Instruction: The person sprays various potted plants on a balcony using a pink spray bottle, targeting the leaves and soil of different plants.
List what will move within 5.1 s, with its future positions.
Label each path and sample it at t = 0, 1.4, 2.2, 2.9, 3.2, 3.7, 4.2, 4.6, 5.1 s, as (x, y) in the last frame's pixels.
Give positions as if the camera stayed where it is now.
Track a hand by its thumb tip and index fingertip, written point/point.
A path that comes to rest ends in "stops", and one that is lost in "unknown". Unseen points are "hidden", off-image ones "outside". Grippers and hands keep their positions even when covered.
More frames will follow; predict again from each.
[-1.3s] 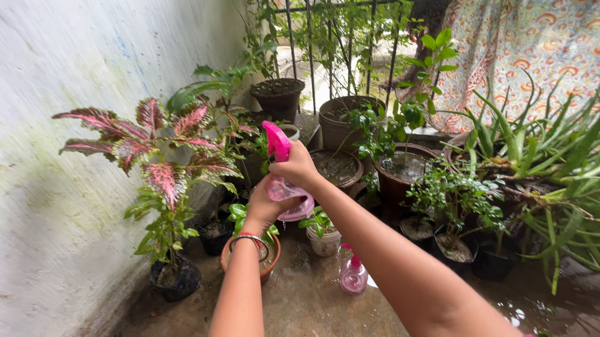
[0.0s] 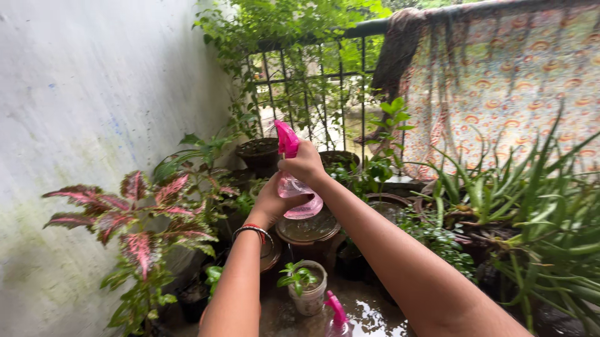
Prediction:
pink spray bottle: (295, 177) (403, 180) (397, 183) (378, 195) (365, 202) (319, 220) (273, 223) (242, 221) (280, 204)
left hand: (308, 199)/(295, 170) (421, 197)/(410, 181) (414, 200)/(400, 182) (392, 215)/(377, 195) (380, 221)/(367, 200) (334, 238)/(314, 216) (289, 241)/(278, 215) (261, 242)/(253, 211) (297, 230)/(286, 196)
right hand: (283, 164)/(286, 156) (391, 166)/(396, 163) (385, 170)/(389, 162) (365, 179)/(365, 170) (352, 185)/(356, 177) (306, 203)/(307, 190) (257, 206)/(257, 196) (223, 205)/(226, 195) (263, 188)/(266, 177)

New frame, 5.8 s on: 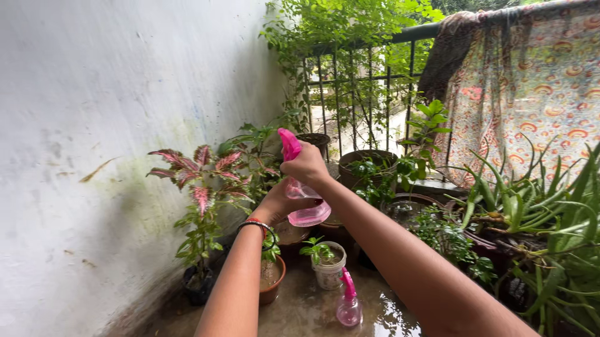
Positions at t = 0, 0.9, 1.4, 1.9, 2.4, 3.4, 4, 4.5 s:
pink spray bottle: (301, 183) (234, 199) (235, 198) (238, 194) (266, 209) (314, 244) (302, 226) (289, 215)
left hand: (318, 204)/(310, 174) (250, 219)/(237, 193) (250, 219)/(238, 191) (254, 214)/(240, 186) (280, 231)/(269, 199) (326, 263)/(324, 241) (312, 247)/(305, 220) (303, 237)/(295, 209)
right hand: (285, 165)/(286, 155) (216, 193)/(218, 177) (217, 185)/(220, 178) (224, 182)/(227, 176) (255, 198)/(260, 190) (303, 231)/(305, 220) (293, 214)/(296, 205) (279, 205)/(279, 193)

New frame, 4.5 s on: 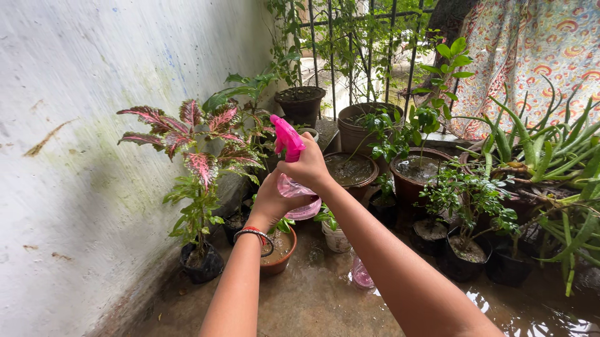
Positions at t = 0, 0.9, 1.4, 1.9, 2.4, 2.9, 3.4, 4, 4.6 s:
pink spray bottle: (294, 175) (274, 179) (304, 167) (382, 137) (454, 141) (466, 154) (439, 164) (413, 171) (406, 170)
left hand: (313, 199)/(299, 168) (294, 203)/(276, 172) (321, 193)/(305, 157) (399, 165)/(386, 125) (472, 172)/(455, 131) (483, 186)/(461, 147) (446, 192)/(433, 164) (425, 197)/(414, 167) (420, 194)/(408, 162)
right hand: (281, 165)/(280, 151) (256, 173)/(252, 158) (288, 158)/(283, 137) (370, 123)/(372, 102) (442, 126)/(450, 105) (458, 138)/(465, 131) (420, 156)/(433, 135) (399, 158)/(404, 147) (394, 158)/(398, 139)

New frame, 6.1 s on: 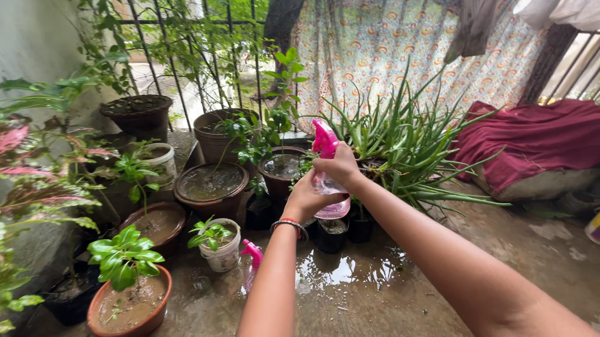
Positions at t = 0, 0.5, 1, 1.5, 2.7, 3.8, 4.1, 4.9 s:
pink spray bottle: (328, 174) (331, 207) (345, 214) (364, 210) (378, 161) (403, 166) (404, 170) (420, 163)
left hand: (345, 198)/(328, 171) (345, 226)/(334, 201) (358, 235)/(354, 216) (377, 228)/(371, 211) (391, 183)/(381, 160) (410, 192)/(396, 164) (413, 195)/(399, 168) (426, 184)/(416, 160)
right hand: (317, 164)/(318, 155) (319, 193)/(323, 188) (335, 200)/(336, 194) (353, 196)/(353, 190) (371, 146)/(372, 142) (387, 158)/(398, 153) (390, 160)/(398, 156) (412, 148)/(418, 145)

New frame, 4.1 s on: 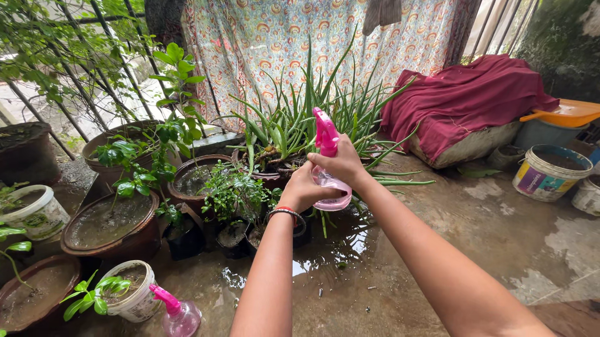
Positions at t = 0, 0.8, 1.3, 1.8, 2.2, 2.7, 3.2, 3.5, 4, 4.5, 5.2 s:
pink spray bottle: (329, 166) (344, 155) (347, 154) (334, 156) (326, 158) (308, 165) (289, 173) (272, 168) (248, 163) (265, 153) (273, 148)
left hand: (339, 194)/(324, 163) (350, 180)/(340, 152) (354, 179)/(340, 149) (344, 179)/(327, 145) (338, 183)/(325, 157) (320, 190)/(306, 168) (302, 197)/(292, 173) (286, 188)/(278, 166) (265, 184)/(252, 155) (281, 175)/(266, 146) (290, 172)/(271, 141)
right hand: (312, 157)/(322, 150) (334, 140)/(340, 134) (339, 139)/(344, 133) (322, 145)/(329, 138) (316, 147)/(324, 140) (297, 154)/(303, 146) (277, 161)/(283, 155) (259, 159)/(263, 156) (234, 154)/(238, 148) (254, 142)/(257, 137) (260, 136)/(264, 128)

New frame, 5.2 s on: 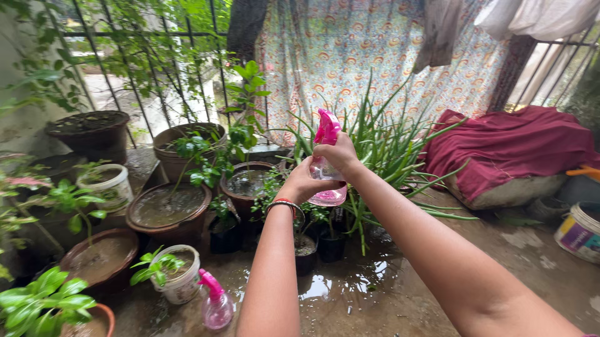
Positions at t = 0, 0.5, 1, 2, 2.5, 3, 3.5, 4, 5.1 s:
pink spray bottle: (327, 163) (260, 175) (221, 179) (203, 203) (225, 198) (248, 194) (251, 193) (260, 179) (310, 163)
left hand: (342, 186)/(325, 157) (271, 195)/(260, 170) (236, 203)/(216, 174) (221, 221)/(200, 191) (242, 219)/(228, 192) (263, 212)/(257, 189) (266, 213)/(255, 190) (275, 203)/(258, 175) (327, 186)/(307, 157)
right hand: (317, 151)/(320, 145) (250, 163)/(252, 158) (207, 168)/(208, 162) (185, 194)/(187, 185) (213, 188)/(218, 184) (237, 184)/(242, 181) (240, 184)/(244, 177) (248, 170)/(255, 160) (300, 153)/(305, 149)

